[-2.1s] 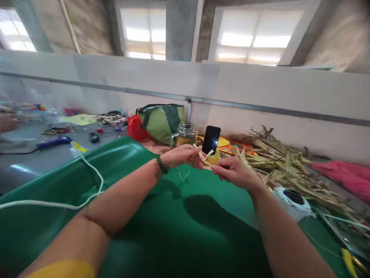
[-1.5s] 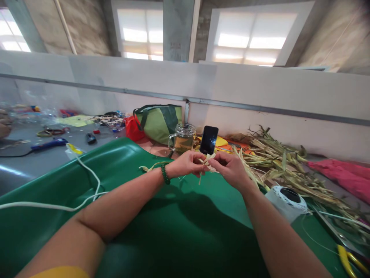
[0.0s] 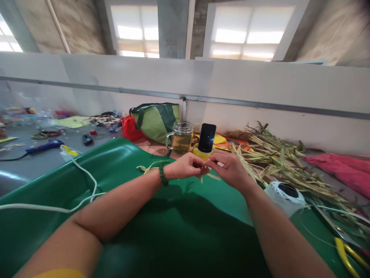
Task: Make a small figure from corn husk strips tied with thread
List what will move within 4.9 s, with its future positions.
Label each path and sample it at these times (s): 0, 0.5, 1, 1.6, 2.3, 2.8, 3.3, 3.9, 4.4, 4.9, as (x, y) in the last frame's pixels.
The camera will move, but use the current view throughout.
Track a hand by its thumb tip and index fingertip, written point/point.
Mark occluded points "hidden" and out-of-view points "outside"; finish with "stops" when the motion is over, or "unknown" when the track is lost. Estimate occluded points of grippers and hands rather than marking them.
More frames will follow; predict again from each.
small corn husk strip figure: (205, 168) (205, 174) (204, 165) (196, 158) (198, 156) (199, 158) (195, 148) (195, 150) (200, 157) (206, 161)
left hand: (210, 174)/(206, 176) (212, 163)/(207, 176) (210, 169)/(205, 172) (202, 151)/(198, 161) (204, 156)/(198, 162) (206, 163)/(199, 168) (201, 152)/(197, 150) (197, 144)/(199, 149) (202, 156)/(196, 161) (201, 150)/(195, 160)
right hand: (205, 162)/(207, 169) (209, 153)/(212, 169) (204, 173)/(211, 179) (214, 151)/(208, 170) (196, 167)/(205, 177) (197, 166)/(205, 176) (198, 156)/(196, 165) (194, 160)/(197, 173) (199, 159)/(203, 163) (198, 166)/(201, 168)

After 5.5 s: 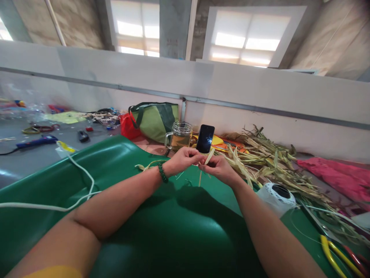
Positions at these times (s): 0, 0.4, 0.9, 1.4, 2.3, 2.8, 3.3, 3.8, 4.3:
small corn husk strip figure: (206, 161) (208, 163) (202, 158) (200, 161) (198, 161) (195, 155) stops
left hand: (207, 158)/(199, 166) (212, 161)/(199, 168) (199, 143)/(197, 156) (205, 164)/(199, 168) (206, 171)/(197, 175) (201, 151)/(204, 158) (206, 158)/(197, 165) (199, 145)/(198, 159) (199, 155)/(195, 159)
right hand: (198, 167)/(202, 170) (202, 170)/(205, 173) (201, 164)/(204, 160) (199, 163)/(205, 159) (201, 168)/(206, 177) (201, 157)/(199, 167) (195, 163)/(196, 172) (196, 161)/(198, 173) (196, 165)/(202, 176)

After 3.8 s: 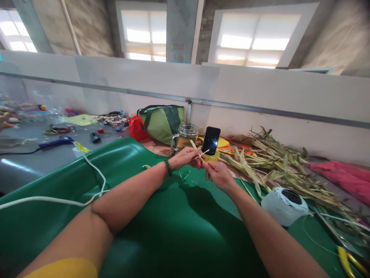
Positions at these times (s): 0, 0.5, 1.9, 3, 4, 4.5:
small corn husk strip figure: (199, 154) (200, 156) (209, 159) (207, 158) (202, 159) (200, 161)
left hand: (205, 147)/(204, 160) (205, 156)/(201, 160) (211, 158)/(211, 164) (209, 160)/(204, 166) (210, 158)/(205, 165) (210, 164)/(205, 169)
right hand: (202, 162)/(204, 175) (202, 167)/(208, 178) (214, 155)/(214, 158) (206, 164)/(208, 172) (209, 156)/(213, 170) (208, 160)/(206, 158)

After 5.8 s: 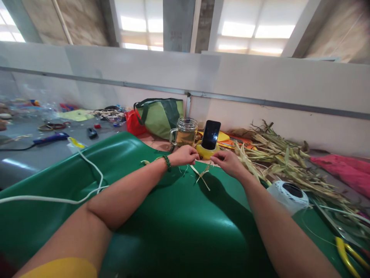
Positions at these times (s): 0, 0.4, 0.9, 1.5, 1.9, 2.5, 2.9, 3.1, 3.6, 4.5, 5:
small corn husk strip figure: (201, 175) (202, 171) (204, 169) (201, 172) (201, 170) (198, 165) (211, 142) (204, 143) (209, 149) (202, 163) (202, 166)
left hand: (197, 157)/(198, 163) (205, 158)/(203, 163) (206, 169)/(207, 170) (204, 170)/(202, 171) (205, 166)/(203, 168) (202, 163)/(202, 164) (209, 154)/(209, 155) (209, 146)/(211, 153) (210, 153)/(210, 154) (209, 161)/(198, 166) (200, 167)/(200, 173)
right hand: (209, 158)/(211, 163) (206, 165)/(206, 166) (209, 160)/(211, 159) (224, 149)/(227, 148) (225, 143)/(222, 144) (226, 143)/(224, 148) (220, 147)/(221, 150) (212, 153)/(211, 157) (228, 139)/(212, 150) (213, 155)/(201, 151) (209, 159)/(208, 161)

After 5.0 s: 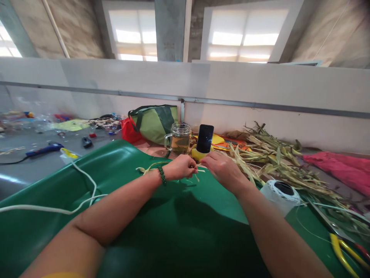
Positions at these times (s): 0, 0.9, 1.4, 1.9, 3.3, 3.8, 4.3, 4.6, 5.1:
small corn husk strip figure: (196, 170) (201, 155) (200, 155) (200, 155) (202, 156) (201, 152) (199, 153) (201, 153) (202, 153)
left hand: (194, 171)/(194, 177) (205, 159)/(207, 156) (202, 160)/(206, 156) (201, 160)/(205, 156) (207, 160)/(204, 157) (203, 154)/(200, 151) (204, 157)/(200, 153) (206, 156)/(201, 153) (204, 153)/(198, 153)
right hand: (202, 163)/(202, 165) (203, 154)/(205, 165) (196, 163)/(196, 168) (195, 163)/(194, 167) (200, 155)/(205, 157) (205, 154)/(204, 153) (200, 154)/(201, 159) (200, 153)/(206, 156) (200, 154)/(204, 159)

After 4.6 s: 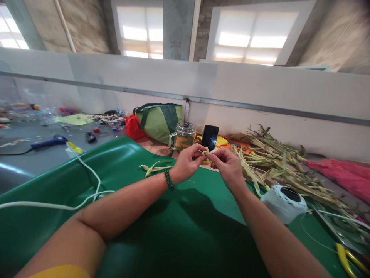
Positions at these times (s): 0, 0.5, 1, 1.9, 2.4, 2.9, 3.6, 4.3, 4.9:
left hand: (213, 157)/(207, 154) (211, 154)/(204, 154) (212, 154)/(206, 155) (212, 155)/(208, 153) (212, 159)/(211, 152) (213, 161)/(214, 152) (214, 166)/(213, 158) (204, 165)/(212, 151) (202, 164)/(210, 159)
right hand: (207, 154)/(212, 157) (206, 154)/(210, 160) (209, 153)/(209, 159) (207, 156)/(209, 156) (211, 155)/(208, 155) (210, 155)/(208, 158) (204, 160)/(207, 163) (205, 164)/(211, 167) (203, 159)/(210, 161)

